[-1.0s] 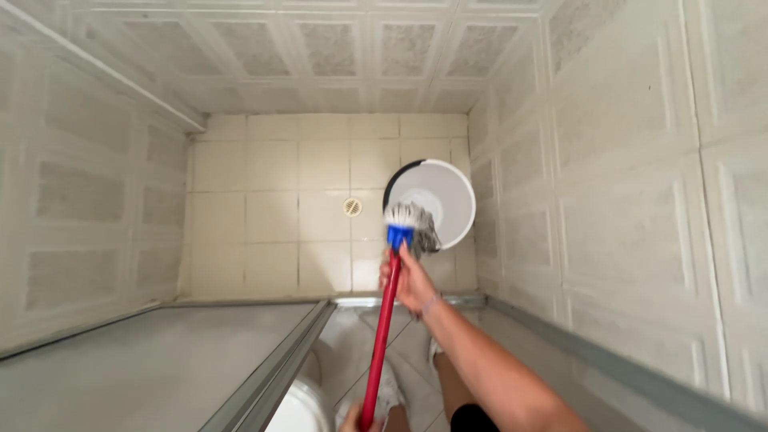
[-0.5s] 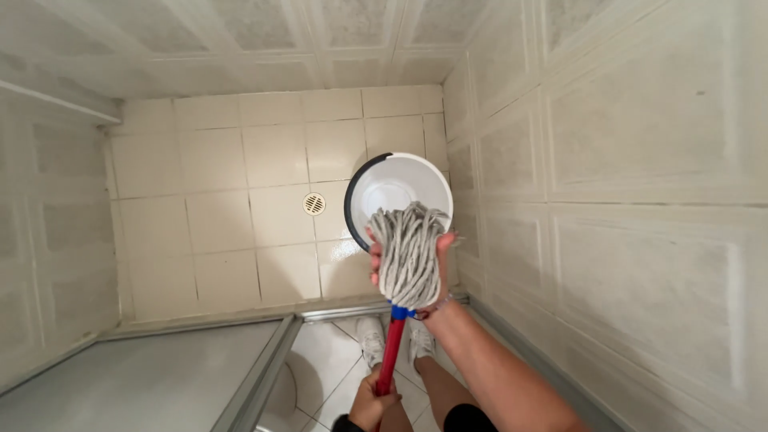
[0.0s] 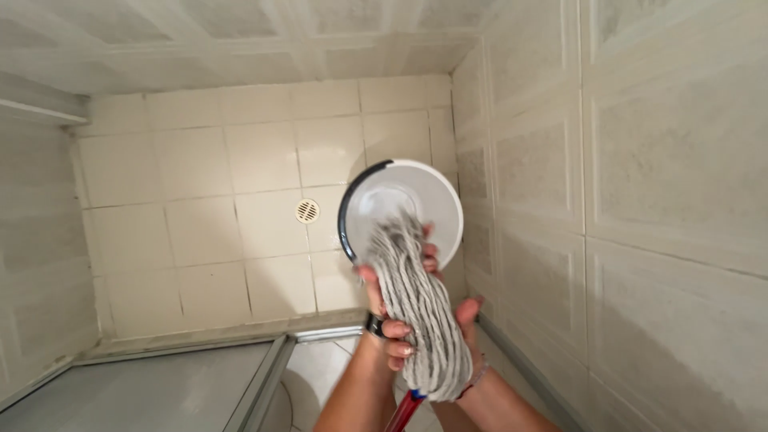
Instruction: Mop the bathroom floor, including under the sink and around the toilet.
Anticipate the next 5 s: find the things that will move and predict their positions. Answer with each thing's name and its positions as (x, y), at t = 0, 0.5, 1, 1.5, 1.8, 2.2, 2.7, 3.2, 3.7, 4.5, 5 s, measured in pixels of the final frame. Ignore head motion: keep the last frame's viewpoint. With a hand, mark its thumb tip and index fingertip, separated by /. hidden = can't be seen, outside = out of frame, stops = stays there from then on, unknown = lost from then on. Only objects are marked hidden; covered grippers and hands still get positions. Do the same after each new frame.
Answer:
red-handled string mop: (422, 330) (404, 309) (424, 311) (458, 288) (438, 324) (416, 320) (452, 308) (444, 308) (416, 332) (423, 337) (412, 324)
left hand: (361, 277)/(423, 242) (428, 236)/(425, 224) (462, 236)/(424, 244) (385, 247)/(459, 202) (449, 233)/(447, 221) (438, 229)/(443, 213) (372, 245)/(465, 213) (379, 219)/(407, 231) (447, 218)/(443, 206) (461, 231)/(435, 220) (417, 214)/(401, 210)
right hand: (478, 298)/(376, 300) (386, 274)/(382, 267) (429, 259)/(396, 258) (493, 294)/(437, 296) (424, 280)/(410, 288) (408, 261)/(411, 259) (470, 283)/(422, 304) (461, 316)/(414, 322) (397, 294)/(394, 287) (403, 279)/(398, 278) (401, 287)/(394, 284)

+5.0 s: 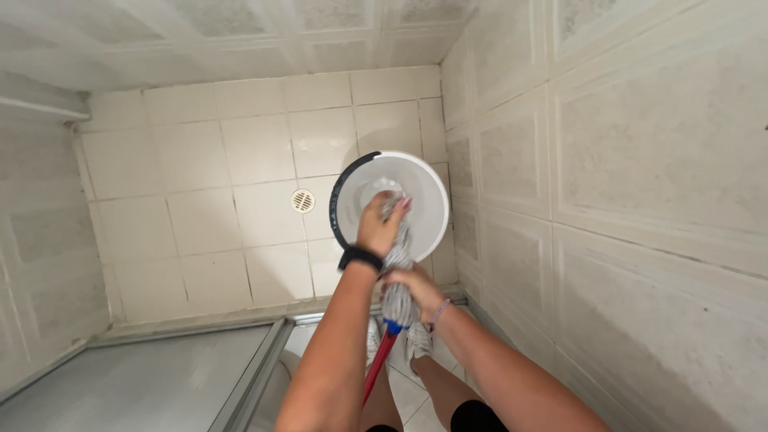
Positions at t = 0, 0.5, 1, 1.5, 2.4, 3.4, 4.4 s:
red-handled string mop: (397, 306) (367, 282) (315, 306) (285, 312) outside outside outside
left hand: (403, 204)/(388, 200) (365, 302)/(370, 313) (343, 378)/(339, 381) outside unknown
right hand: (388, 272)/(382, 270) (379, 229)/(353, 241) (288, 302)/(286, 311) (308, 324)/(299, 298) outside (401, 391)/(402, 386) outside/(538, 370)

